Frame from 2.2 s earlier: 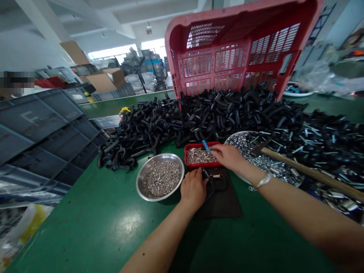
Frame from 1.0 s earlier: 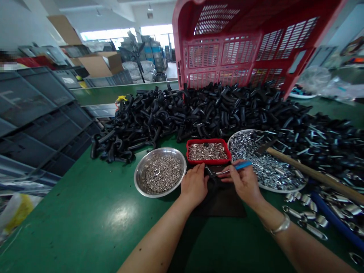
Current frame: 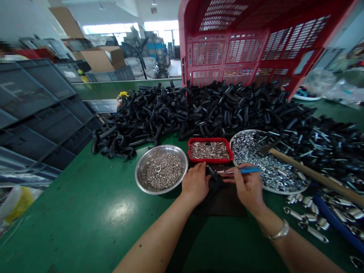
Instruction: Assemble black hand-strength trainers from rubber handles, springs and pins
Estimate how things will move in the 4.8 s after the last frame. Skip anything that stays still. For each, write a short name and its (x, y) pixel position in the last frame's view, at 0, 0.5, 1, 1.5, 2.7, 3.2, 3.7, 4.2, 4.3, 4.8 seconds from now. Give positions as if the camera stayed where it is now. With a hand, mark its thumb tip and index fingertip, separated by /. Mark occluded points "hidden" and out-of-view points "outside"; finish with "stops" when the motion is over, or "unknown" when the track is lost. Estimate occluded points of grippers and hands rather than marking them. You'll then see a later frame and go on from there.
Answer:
blue-handled screwdriver: (241, 171) (232, 169) (224, 141) (222, 143) stops
left hand: (208, 174)/(205, 162) (208, 175)/(205, 162) (176, 170)/(175, 168) (164, 163)/(166, 162) (173, 161)/(173, 161) (176, 158)/(176, 160) (182, 156)/(179, 159) (187, 159)/(187, 160) (194, 163)/(195, 163) (211, 178)/(211, 177)
right hand: (234, 170)/(238, 168) (229, 166)/(230, 166) (219, 142)/(228, 148) (173, 162)/(174, 162) (177, 162)/(176, 163) (178, 160)/(177, 163) (183, 159)/(180, 160) (229, 171)/(225, 170) stops

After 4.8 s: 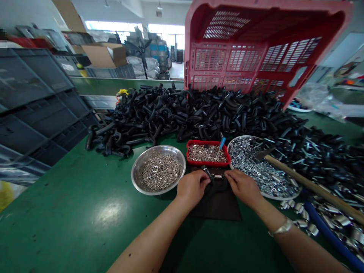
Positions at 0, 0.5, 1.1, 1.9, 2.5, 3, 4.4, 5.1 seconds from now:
left hand: (208, 180)/(208, 179) (208, 180)/(208, 179) (208, 179)/(208, 179) (210, 170)/(205, 176) (210, 170)/(205, 176) (205, 167)/(204, 169) (213, 177)/(217, 177) (215, 177)/(217, 176)
right hand: (227, 176)/(222, 175) (228, 177)/(223, 176) (232, 180)/(225, 177) (211, 177)/(210, 175) (211, 174)/(210, 175) (214, 180)/(214, 181) (222, 196)/(215, 183) (226, 197)/(218, 185)

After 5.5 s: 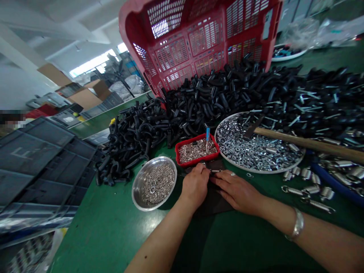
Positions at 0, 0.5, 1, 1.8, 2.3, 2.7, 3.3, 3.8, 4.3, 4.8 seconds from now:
wooden-handled hammer: (301, 142) (301, 142) (301, 142) (301, 142) (301, 142) (304, 142) (298, 152) (274, 184) (261, 176) (279, 164)
left hand: (207, 173)/(209, 173) (203, 178)/(208, 175) (205, 177)/(207, 176) (204, 179)/(207, 177) (212, 191)/(202, 166) (216, 188)/(198, 163) (216, 189)/(197, 163) (216, 189)/(196, 163) (216, 190)/(196, 163) (216, 192)/(197, 163)
right hand: (220, 190)/(209, 180) (221, 191)/(209, 183) (221, 191)/(209, 182) (222, 191)/(209, 183) (229, 178)/(223, 169) (291, 154)/(291, 143) (305, 172)/(301, 148) (292, 197)/(267, 177) (271, 197)/(251, 176) (290, 186)/(273, 162)

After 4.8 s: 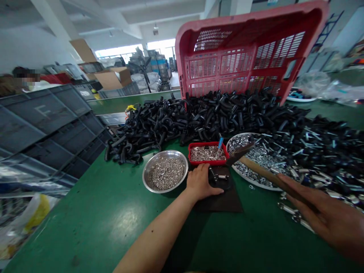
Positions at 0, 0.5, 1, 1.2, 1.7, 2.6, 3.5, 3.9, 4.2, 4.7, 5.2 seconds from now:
black hand-strength trainer: (217, 184) (121, 215) (144, 203) stops
wooden-handled hammer: (280, 183) (295, 179) (309, 176) stops
black rubber handle: hidden hidden hidden hidden (214, 160) (256, 167) (253, 166) (256, 165) (246, 175) (236, 188) (237, 189)
silver coil spring: hidden hidden hidden hidden hidden (290, 167) (281, 171) (284, 174) (270, 172) (251, 175) (246, 176)
left hand: (223, 192)/(209, 164) (134, 207)/(114, 198) (212, 190)/(211, 181) (225, 179)/(221, 170) (220, 165)/(220, 166) (253, 168)/(253, 166) (249, 168)/(250, 166) (253, 166)/(253, 163) (260, 166)/(257, 168) (243, 170)/(242, 173) (240, 172)/(239, 174)

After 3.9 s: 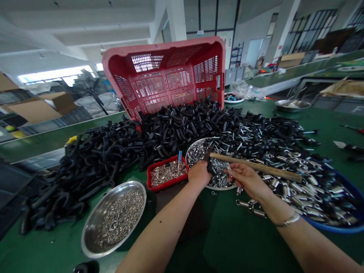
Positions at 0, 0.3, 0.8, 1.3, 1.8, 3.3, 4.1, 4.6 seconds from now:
black rubber handle: (210, 169) (200, 186) (194, 204) (196, 204) (197, 217) (186, 212) (184, 209) (181, 210)
silver coil spring: (229, 173) (217, 176) (203, 185) (201, 187) (192, 190) (185, 187) (179, 187) (176, 188)
left hand: (208, 171)/(208, 167) (209, 172)/(208, 175) (196, 181)/(197, 185) (195, 184)/(196, 187) (203, 199)/(201, 200) (183, 189)/(190, 197) (182, 187)/(187, 192) (176, 187)/(184, 191)
right hand: (228, 171)/(228, 167) (218, 177)/(216, 171) (206, 184)/(205, 179) (203, 185)/(205, 181) (194, 190)/(190, 185) (201, 184)/(200, 186) (204, 150)/(204, 148) (198, 163)/(195, 160)

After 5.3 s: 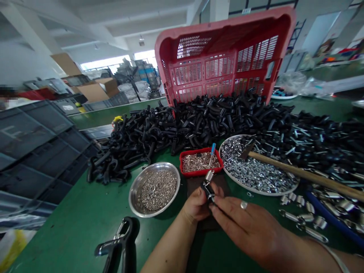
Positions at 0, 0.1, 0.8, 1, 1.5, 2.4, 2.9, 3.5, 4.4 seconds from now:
wooden-handled hammer: (296, 171) (296, 171) (296, 171) (296, 171) (296, 171) (296, 171) (296, 171) (295, 167) (299, 189)
black rubber handle: (208, 196) (208, 197) (208, 185) (208, 184) (207, 185) (211, 184) (208, 192) stops
silver coil spring: (209, 176) (210, 176) (207, 168) (205, 169) (207, 169) (209, 169) (224, 189) stops
adjusting screw with black knob: (213, 200) (212, 201) (216, 176) (218, 178) (217, 177) (219, 183) (217, 195) (214, 197) (214, 197)
left hand: (205, 193)/(214, 194) (205, 194)/(214, 197) (210, 178)/(212, 182) (213, 176)/(214, 179) (214, 176)/(212, 179) (225, 188)/(216, 181) (222, 207)/(211, 182) (203, 163)/(202, 163) (215, 181)/(214, 181)
right hand: (231, 222)/(211, 212) (233, 227)/(211, 216) (220, 183)/(217, 176) (222, 183)/(218, 178) (219, 177)/(222, 185) (222, 177)/(227, 199) (222, 190)/(219, 186) (281, 169)/(289, 164) (285, 193)/(283, 182)

